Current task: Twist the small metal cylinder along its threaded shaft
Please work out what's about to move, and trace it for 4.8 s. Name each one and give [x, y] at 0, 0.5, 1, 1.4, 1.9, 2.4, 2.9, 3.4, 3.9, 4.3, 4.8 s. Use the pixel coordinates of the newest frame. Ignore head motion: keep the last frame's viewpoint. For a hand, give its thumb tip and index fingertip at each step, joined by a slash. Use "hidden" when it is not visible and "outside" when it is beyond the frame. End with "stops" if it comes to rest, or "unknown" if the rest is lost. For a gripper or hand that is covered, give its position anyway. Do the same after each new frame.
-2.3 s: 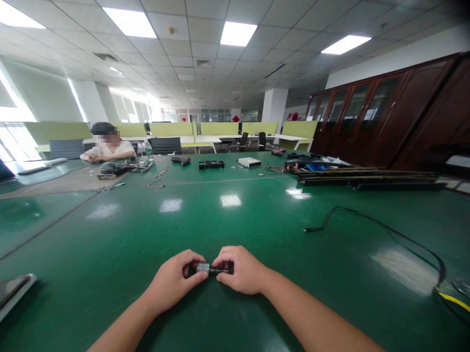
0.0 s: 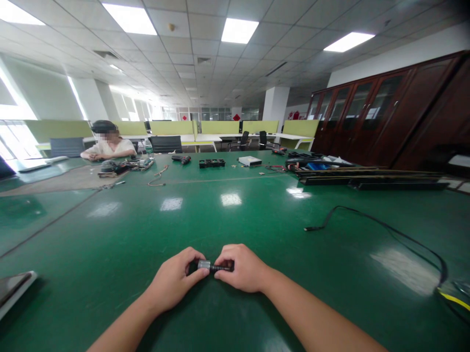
right hand: [216, 277]/[215, 271] [220, 274]/[219, 271] [226, 273]/[225, 271] [236, 267]/[232, 266] [225, 274]/[213, 263] [222, 270]/[215, 265] [219, 276]/[212, 268] [216, 276]/[212, 269] [217, 275]/[215, 271] [217, 276]/[216, 271] [220, 274]/[220, 271]

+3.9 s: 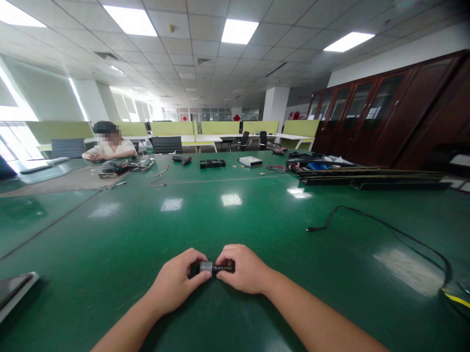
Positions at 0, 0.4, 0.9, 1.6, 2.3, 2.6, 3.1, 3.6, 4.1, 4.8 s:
right hand: [219, 276]/[217, 271] [219, 277]/[218, 272] [222, 275]/[222, 272] [226, 275]/[227, 271] [232, 270]/[232, 267] [225, 268]/[221, 261] [219, 273]/[215, 267] [217, 277]/[213, 270] [218, 277]/[217, 271] [220, 277]/[220, 272]

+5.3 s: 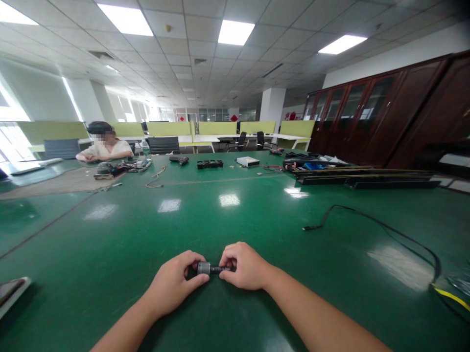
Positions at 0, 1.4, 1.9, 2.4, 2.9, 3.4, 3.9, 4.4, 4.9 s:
right hand: [223, 277]/[223, 273] [224, 275]/[215, 267] [221, 276]/[214, 270] [220, 277]/[214, 270] [216, 279]/[213, 272] [215, 280]/[216, 274] [217, 276]/[220, 272] [232, 264]/[234, 263] [223, 270]/[220, 265]

